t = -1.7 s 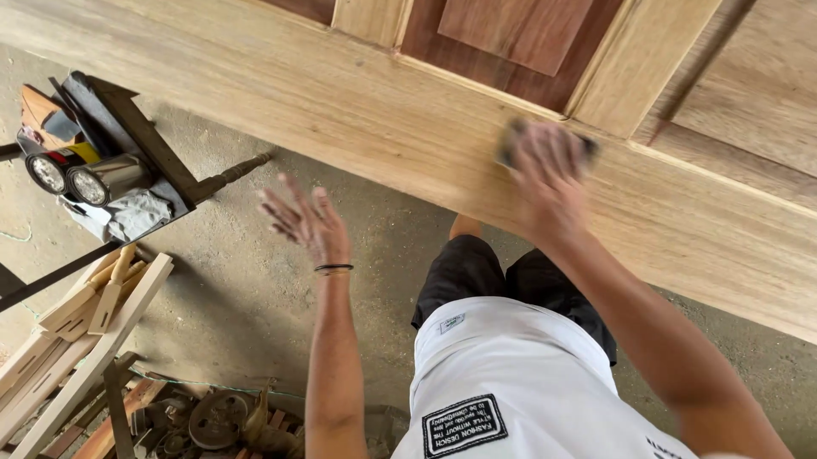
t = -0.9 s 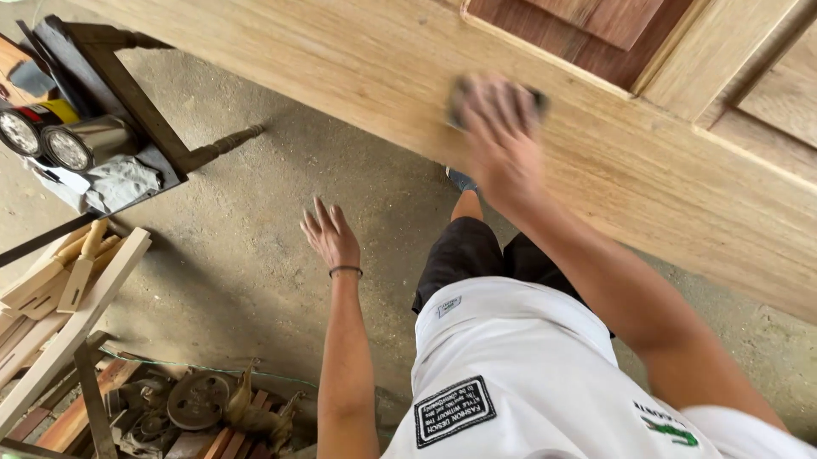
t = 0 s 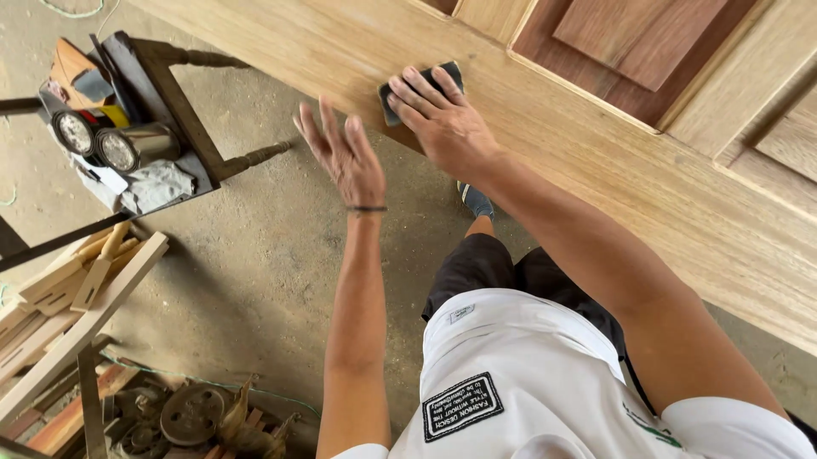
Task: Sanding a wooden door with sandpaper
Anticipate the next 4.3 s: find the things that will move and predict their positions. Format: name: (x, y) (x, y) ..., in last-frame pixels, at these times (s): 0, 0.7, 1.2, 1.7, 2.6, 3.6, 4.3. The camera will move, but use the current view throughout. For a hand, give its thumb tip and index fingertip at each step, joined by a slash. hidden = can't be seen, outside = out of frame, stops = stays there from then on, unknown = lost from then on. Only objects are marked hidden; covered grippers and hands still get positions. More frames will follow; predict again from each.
folded dark sandpaper: (421, 92) (434, 33) (495, 78) (677, 109) (620, 77) (602, 67) (550, 38)
left hand: (350, 119)/(319, 95) (364, 53)/(327, 32) (374, 22)/(325, 16) stops
right hand: (429, 128)/(400, 97) (437, 68)/(407, 34) (484, 113)/(464, 75) (689, 99)/(682, 107) (621, 72)/(628, 75) (611, 67)/(612, 65) (573, 36)/(568, 45)

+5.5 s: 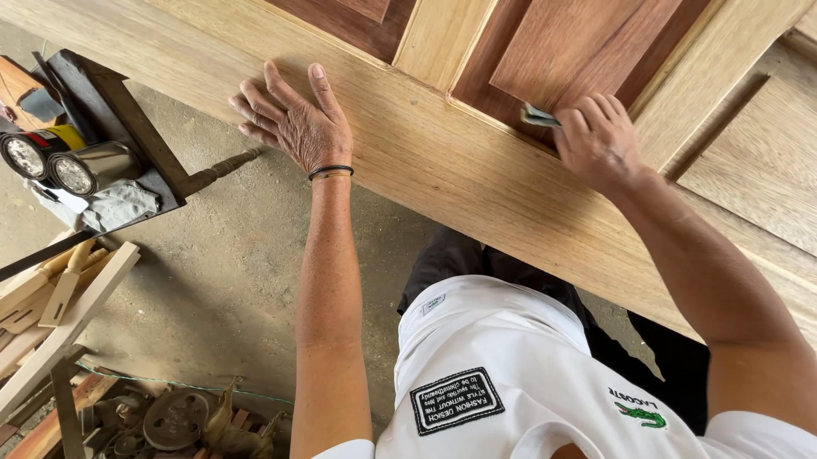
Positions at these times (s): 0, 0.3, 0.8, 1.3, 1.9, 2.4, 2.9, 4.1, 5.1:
folded dark sandpaper: (540, 117) (520, 105) (522, 105) (543, 117) (575, 108) (609, 118) (657, 37) (622, 87) (627, 68)
right hand: (553, 115)/(557, 115) (540, 108)/(537, 105) (537, 105)/(539, 103) (556, 120)/(560, 121) (595, 124)/(599, 124) (606, 118)/(616, 125) (647, 63)/(638, 70) (613, 112)/(621, 104) (636, 89)/(632, 89)

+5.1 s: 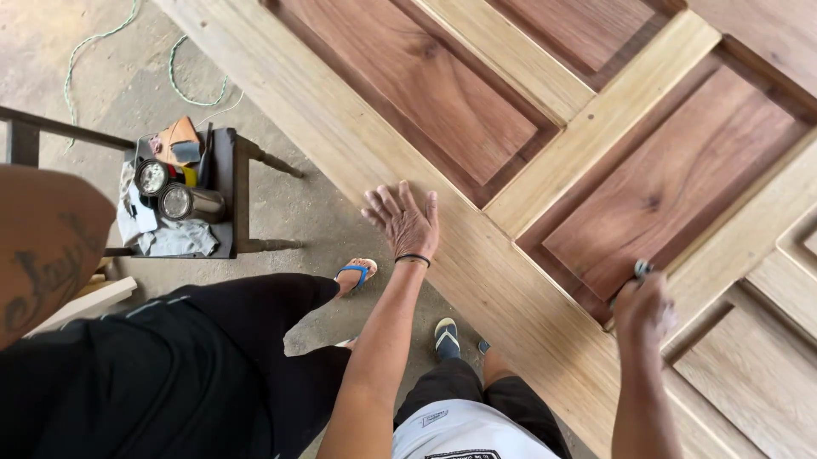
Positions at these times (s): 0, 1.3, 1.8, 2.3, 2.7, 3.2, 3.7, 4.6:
folded dark sandpaper: (640, 270) (677, 246) (655, 272) (634, 287) (681, 240) (727, 195) (737, 190) hidden
right hand: (646, 284)/(642, 286) (629, 261)/(626, 256) (657, 282)/(661, 283) (640, 294)/(636, 298) (680, 254)/(681, 255) (719, 211)/(718, 215) (739, 202)/(745, 197) unknown

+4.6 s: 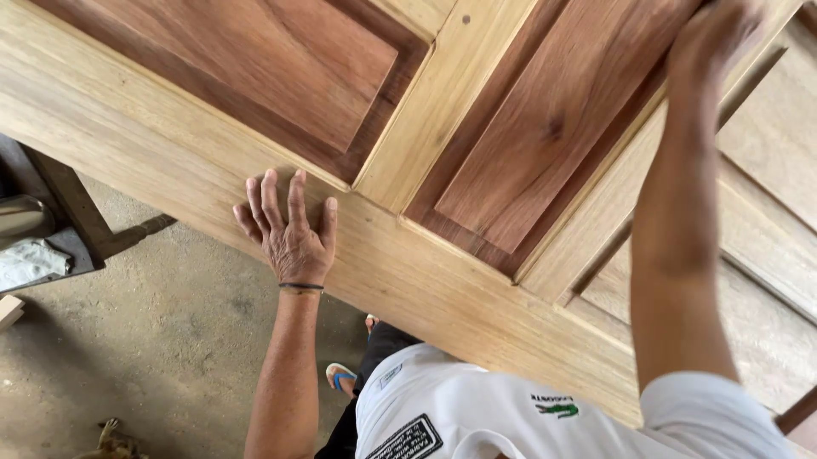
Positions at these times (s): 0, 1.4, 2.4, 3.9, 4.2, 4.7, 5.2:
folded dark sandpaper: hidden (701, 26) outside hidden (526, 27) outside hidden
left hand: (330, 200)/(299, 176) (327, 198)/(294, 174) (333, 111)/(297, 62) (322, 95)/(296, 52) (319, 97)/(294, 55) (317, 102)/(289, 57) (320, 94)/(286, 48)

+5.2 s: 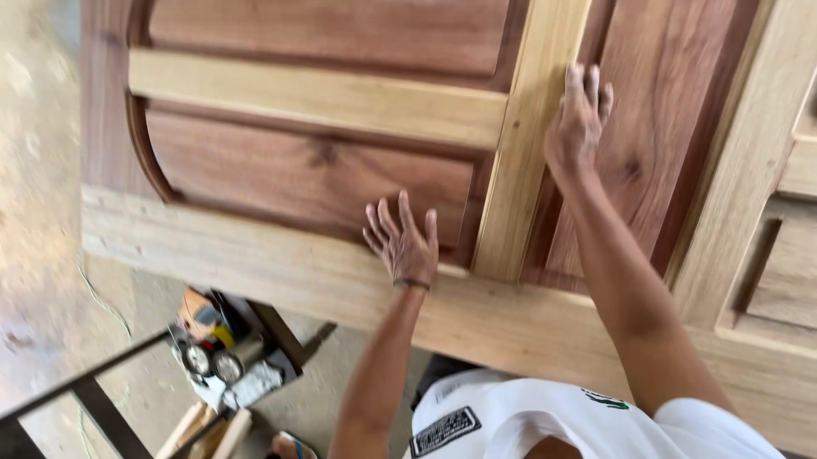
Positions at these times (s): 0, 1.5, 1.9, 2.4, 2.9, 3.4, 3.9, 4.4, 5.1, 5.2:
folded dark sandpaper: hidden (477, 310) (439, 341) (321, 311) (55, 249) (276, 268) (155, 233) (82, 212) (55, 191) (40, 191)
left hand: (431, 214)/(401, 193) (313, 306)/(282, 296) (327, 335)/(306, 327) (327, 408)/(324, 407) (212, 392)/(216, 388) (150, 284)/(131, 269) (105, 227)/(82, 217) (68, 211)/(106, 215) (32, 196)/(21, 169) (21, 193)/(17, 171)
right hand: (576, 100)/(575, 69) (464, 350)/(474, 314) (448, 386)/(440, 351) (343, 360)/(324, 319) (93, 291)/(68, 251) (288, 321)/(280, 280) (173, 279)/(161, 241) (105, 251)/(86, 220) (61, 183)/(61, 181) (54, 182)/(56, 182)

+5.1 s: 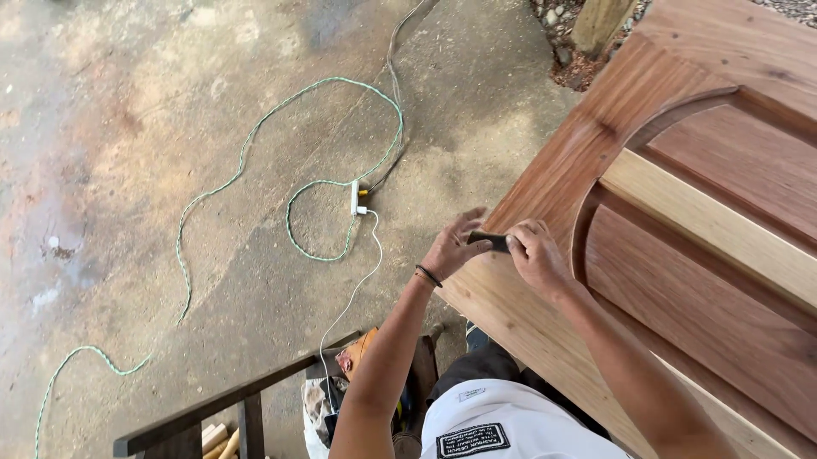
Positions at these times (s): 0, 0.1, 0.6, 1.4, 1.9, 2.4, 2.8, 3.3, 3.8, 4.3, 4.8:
folded dark sandpaper: (490, 241) (505, 244) (552, 251) (598, 113) (544, 178) (619, 89) (640, 73) (567, 178) (672, 101) (674, 92) (606, 165)
left hand: (491, 244)/(484, 210) (505, 244)/(503, 218) (548, 254)/(556, 240) (592, 140)/(598, 115) (541, 195)/(550, 172) (615, 101)/(624, 77) (640, 87)/(650, 62) (570, 196)/(580, 169) (669, 117)/(679, 93) (664, 117)/(680, 92) (602, 185)/(610, 159)
right hand: (509, 240)/(508, 237) (518, 241)/(516, 240) (589, 257)/(593, 240) (645, 352)/(665, 332) (649, 348)/(670, 329) (630, 363)/(649, 346) (640, 361)/(653, 343) (645, 346)/(668, 326) (652, 348)/(677, 327) (653, 349)/(677, 329) (656, 354)/(677, 337)

